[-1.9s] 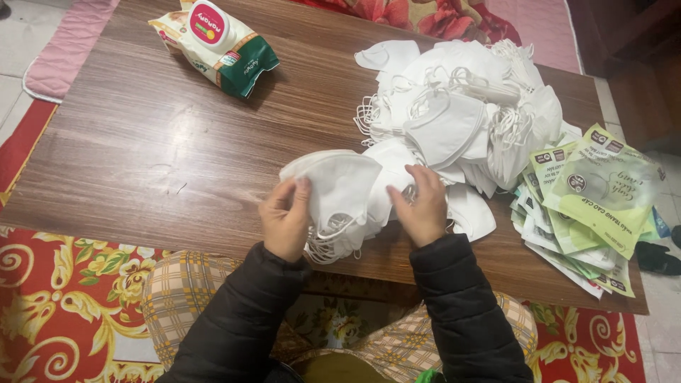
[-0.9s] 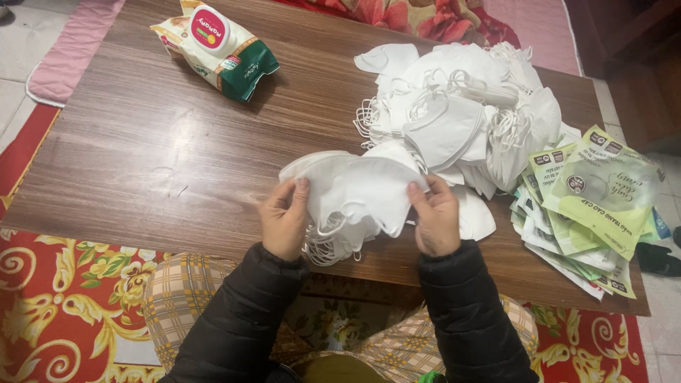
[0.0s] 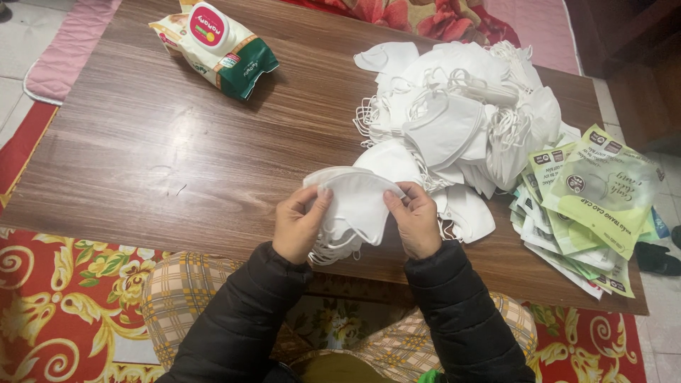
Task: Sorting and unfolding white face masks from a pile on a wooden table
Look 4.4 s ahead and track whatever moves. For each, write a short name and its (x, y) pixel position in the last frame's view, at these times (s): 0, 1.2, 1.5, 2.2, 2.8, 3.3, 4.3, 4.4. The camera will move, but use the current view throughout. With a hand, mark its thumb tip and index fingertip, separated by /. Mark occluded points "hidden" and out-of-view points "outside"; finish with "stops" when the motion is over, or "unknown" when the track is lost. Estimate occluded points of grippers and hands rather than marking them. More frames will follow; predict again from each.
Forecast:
bunch of white face masks: (349, 202) (309, 172) (342, 196) (354, 210) (302, 168) (309, 170) (341, 197) (352, 208)
small stack of white face masks: (335, 245) (335, 245) (335, 245) (335, 245) (337, 231) (336, 248) (409, 180) (412, 179)
white face mask: hidden (409, 172) (367, 205) (359, 214) hidden hidden hidden hidden
left hand: (336, 194)/(336, 188) (286, 170)/(288, 166) (319, 186)/(321, 182) (337, 198)/(342, 194) (262, 164)/(264, 160) (268, 167)/(271, 162) (318, 181)/(317, 178) (329, 188)/(328, 185)
right hand: (386, 191)/(390, 186) (441, 175)/(447, 171) (398, 194)/(400, 186) (382, 201)/(383, 195) (344, 225)/(341, 206) (337, 240)/(346, 209) (414, 193)/(430, 165) (416, 189)/(430, 158)

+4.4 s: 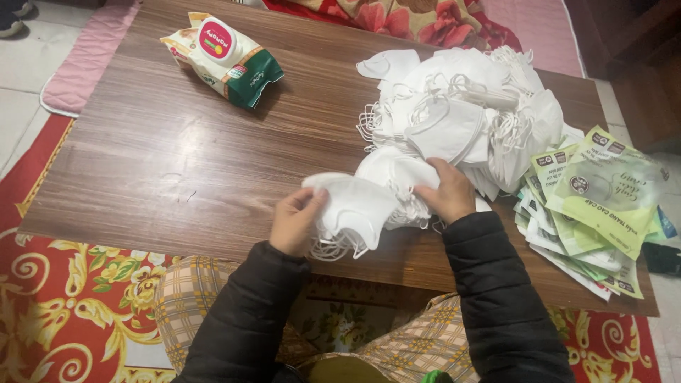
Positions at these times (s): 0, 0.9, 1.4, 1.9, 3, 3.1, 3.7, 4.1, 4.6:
bunch of white face masks: (351, 210) (355, 217) (366, 225) (363, 222) (368, 221) (369, 219) (314, 195) (297, 197) (351, 208)
white face mask: hidden (410, 207) (371, 228) (365, 224) hidden hidden hidden hidden hidden
white face mask: hidden hidden hidden hidden hidden hidden hidden (377, 201) (353, 215)
left hand: (329, 190)/(328, 188) (343, 196)/(347, 191) (354, 205)/(357, 194) (348, 204)/(351, 192) (351, 226)/(358, 205) (352, 225)/(359, 202) (300, 191)/(306, 178) (311, 191)/(306, 167) (338, 180)/(341, 180)
right hand: (415, 191)/(428, 161) (423, 189)/(421, 187) (379, 205)/(380, 204) (374, 207)/(380, 179) (417, 184)/(431, 162) (413, 186)/(432, 152) (401, 174)/(405, 165) (390, 190)/(391, 181) (377, 207)/(375, 197)

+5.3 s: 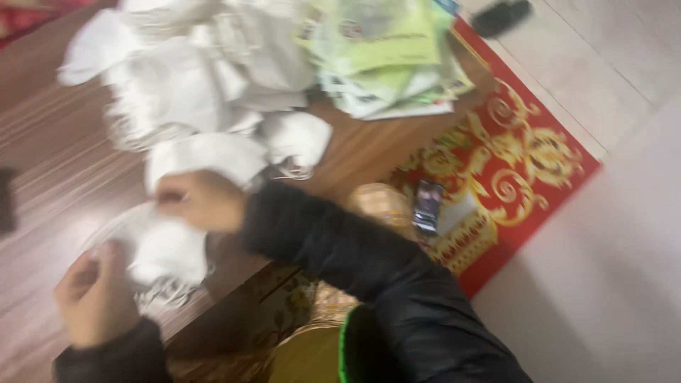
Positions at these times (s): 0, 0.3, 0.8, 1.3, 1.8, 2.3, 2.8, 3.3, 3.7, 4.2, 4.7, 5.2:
bunch of white face masks: (147, 250) (133, 247) (128, 250) (132, 244) (148, 256) (196, 258) (200, 258) (155, 249) (159, 249) (161, 251) (160, 250) (157, 246)
white face mask: hidden hidden hidden (221, 178) (218, 232) (210, 256) (210, 259) hidden hidden hidden hidden hidden
white face mask: hidden hidden hidden hidden hidden hidden hidden hidden hidden hidden (223, 182) (203, 170)
left hand: (112, 246)/(120, 255) (94, 250)/(95, 253) (84, 253)/(104, 254) (91, 248)/(113, 247) (125, 251)/(138, 247) (159, 254)/(173, 248) (170, 254)/(181, 248) (119, 253)/(131, 246) (126, 253)/(138, 245) (127, 254)/(141, 247) (130, 252)/(142, 245) (120, 253)/(130, 247)
right hand: (162, 211)/(162, 209) (217, 160)/(209, 139) (230, 175)/(215, 140) (218, 157)/(213, 148) (199, 208)/(188, 198) (196, 228)/(191, 220) (194, 235)/(189, 227) (228, 181)/(220, 149) (232, 180)/(221, 139) (233, 181)/(220, 142) (217, 156)/(211, 148) (188, 120)/(193, 112)

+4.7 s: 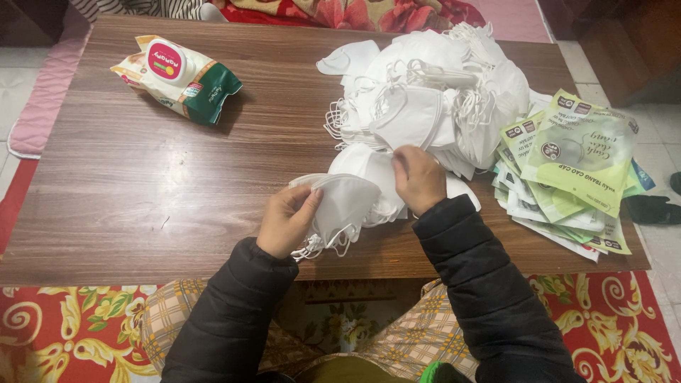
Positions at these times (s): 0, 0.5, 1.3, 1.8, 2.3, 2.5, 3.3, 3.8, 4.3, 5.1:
bunch of white face masks: (340, 205) (343, 201) (337, 209) (340, 209) (355, 220) (355, 220) (356, 226) (356, 223) (356, 225) (345, 214)
white face mask: (385, 183) (407, 169) (385, 215) (397, 228) (371, 225) (366, 231) (362, 232) hidden hidden hidden
left hand: (325, 194)/(329, 194) (322, 191)/(324, 191) (331, 198)/(338, 197) (331, 198)/(335, 201) (334, 200)/(341, 202) (337, 203)/(343, 203) (345, 210)/(350, 207) (343, 208)/(348, 207) (345, 210)/(348, 210) (330, 201)/(328, 202)
right hand: (395, 163)/(395, 155) (427, 132)/(432, 129) (374, 182)/(378, 176) (389, 183)/(389, 177) (366, 197)/(363, 191) (360, 201)/(358, 194) (355, 203)/(353, 196) (393, 181)/(397, 160) (388, 189)/(396, 161) (419, 141)/(423, 135)

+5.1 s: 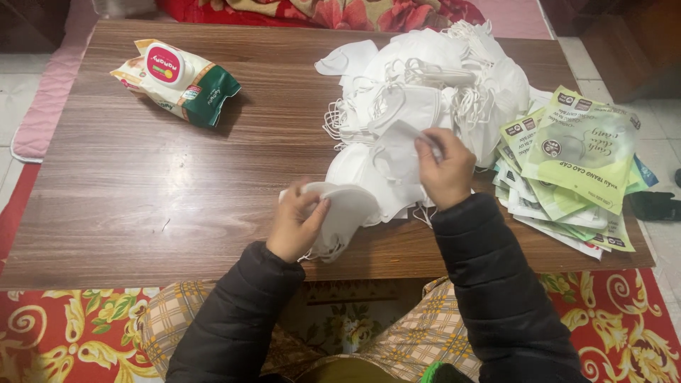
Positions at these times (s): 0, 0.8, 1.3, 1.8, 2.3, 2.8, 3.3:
white face mask: (400, 165) (363, 222) (357, 226) hidden hidden hidden hidden
left hand: (328, 202)/(325, 203) (330, 198)/(338, 194) (334, 202)/(341, 193) (335, 213)/(333, 173) (337, 219)/(344, 195) (334, 212)/(339, 193) (333, 212)/(339, 193)
right hand: (415, 141)/(419, 134) (361, 197)/(359, 191) (354, 203)/(352, 197) (352, 210)/(352, 194) (362, 184)/(361, 179) (381, 192)/(382, 153) (381, 191)/(384, 151)

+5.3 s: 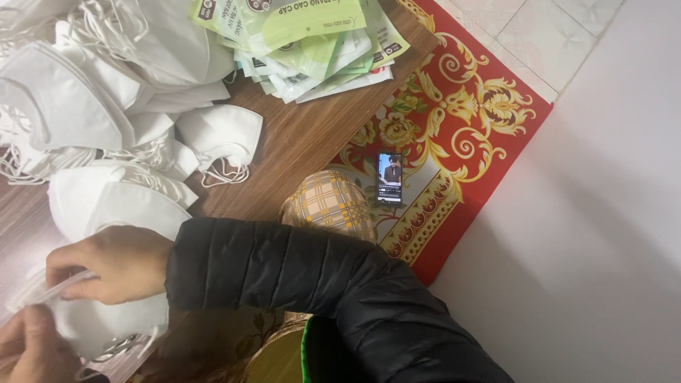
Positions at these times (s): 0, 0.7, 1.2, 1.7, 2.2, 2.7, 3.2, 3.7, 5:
bunch of white face masks: (96, 319) (87, 306) (70, 294) (70, 284) (64, 285) (62, 295) (111, 288) (124, 289) outside
white face mask: hidden hidden hidden hidden hidden (125, 274) (125, 287) (134, 289) hidden
left hand: (39, 316)/(60, 297) (34, 309)/(49, 292) outside/(22, 307) (2, 305)/(26, 302) outside/(14, 298) (25, 296)/(37, 292) (68, 289)/(82, 277) (84, 288)/(93, 273) outside
right hand: (73, 295)/(60, 282) (76, 282)/(61, 258) (124, 214)/(100, 160) (128, 213)/(104, 164) (103, 175)/(105, 175) (107, 238)/(71, 231) (111, 263)/(96, 229) (111, 270)/(98, 235) (107, 205)/(75, 162)

